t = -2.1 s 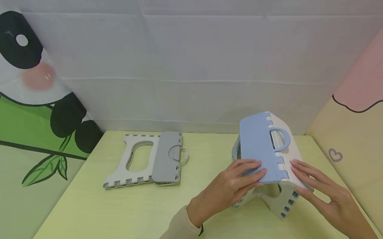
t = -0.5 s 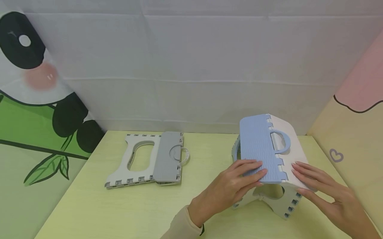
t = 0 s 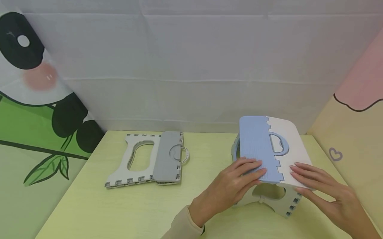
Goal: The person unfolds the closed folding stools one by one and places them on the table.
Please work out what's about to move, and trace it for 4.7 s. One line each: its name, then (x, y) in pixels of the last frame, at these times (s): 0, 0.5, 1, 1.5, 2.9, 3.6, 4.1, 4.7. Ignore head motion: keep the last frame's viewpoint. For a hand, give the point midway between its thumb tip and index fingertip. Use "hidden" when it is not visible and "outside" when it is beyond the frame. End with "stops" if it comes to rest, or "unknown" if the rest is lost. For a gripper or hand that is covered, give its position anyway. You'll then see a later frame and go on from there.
blue and white folding stool: (273, 164) (272, 164) (273, 163) (275, 162) (282, 156) (287, 154) (290, 152) (292, 150)
left hand: (256, 176) (257, 176) (259, 174) (261, 172) (273, 164) (279, 161) (283, 159) (286, 158)
right hand: (292, 185) (292, 185) (293, 181) (295, 180) (305, 171) (311, 168) (315, 165) (317, 164)

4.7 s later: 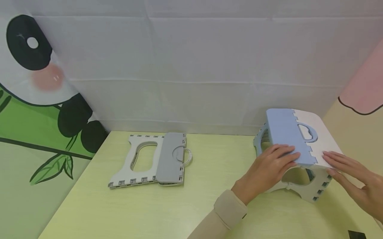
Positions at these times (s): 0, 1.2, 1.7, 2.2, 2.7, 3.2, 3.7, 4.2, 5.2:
left hand: (291, 160) (290, 159) (282, 159) (274, 161) (269, 164) (260, 167) (253, 172) (244, 174) (227, 178)
right hand: (323, 166) (321, 164) (320, 165) (315, 168) (305, 170) (292, 174) (281, 178) (269, 181) (253, 181)

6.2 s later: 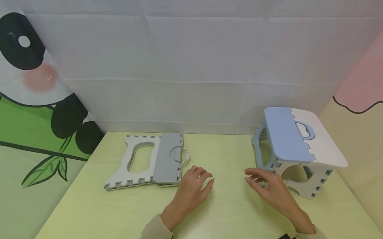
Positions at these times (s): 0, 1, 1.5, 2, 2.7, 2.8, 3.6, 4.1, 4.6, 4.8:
left hand: (207, 178) (189, 178) (183, 177) (177, 176) (171, 177) (170, 177) (160, 177) (155, 176) (148, 175) (146, 175)
right hand: (240, 176) (231, 170) (223, 170) (216, 168) (210, 166) (209, 167) (200, 165) (196, 164) (192, 163) (191, 162)

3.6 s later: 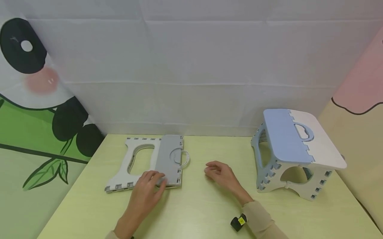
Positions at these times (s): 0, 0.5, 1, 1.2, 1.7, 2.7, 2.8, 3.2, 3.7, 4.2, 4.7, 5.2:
left hand: (160, 178) (155, 177) (148, 177) (146, 177) (142, 177) (137, 179) stops
right hand: (201, 167) (196, 166) (192, 164) (191, 164) (187, 162) (182, 160) stops

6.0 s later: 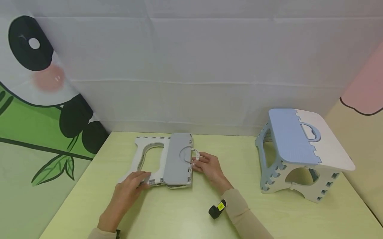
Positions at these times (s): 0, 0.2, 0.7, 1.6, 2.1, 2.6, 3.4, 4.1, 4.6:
grey and white folding stool: (160, 161) (162, 161) (165, 160) (173, 160) (178, 159) (182, 158) (191, 157) (197, 155) (201, 153)
left hand: (146, 179) (147, 179) (150, 180) (158, 180) (162, 180) (167, 180) (175, 180) (181, 181) (184, 180)
right hand: (191, 157) (192, 156) (196, 155) (203, 153) (207, 151) (211, 149) (218, 143) (224, 138) (225, 136)

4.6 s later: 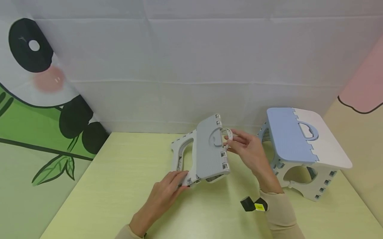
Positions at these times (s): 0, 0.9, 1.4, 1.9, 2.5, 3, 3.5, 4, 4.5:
grey and white folding stool: (199, 153) (204, 151) (206, 150) stops
left hand: (183, 179) (189, 178) (191, 178) (192, 178) (194, 179) (195, 179) (198, 179) stops
right hand: (223, 135) (225, 130) (224, 128) (223, 125) (220, 123) (216, 121) (213, 120) (208, 121) (206, 122)

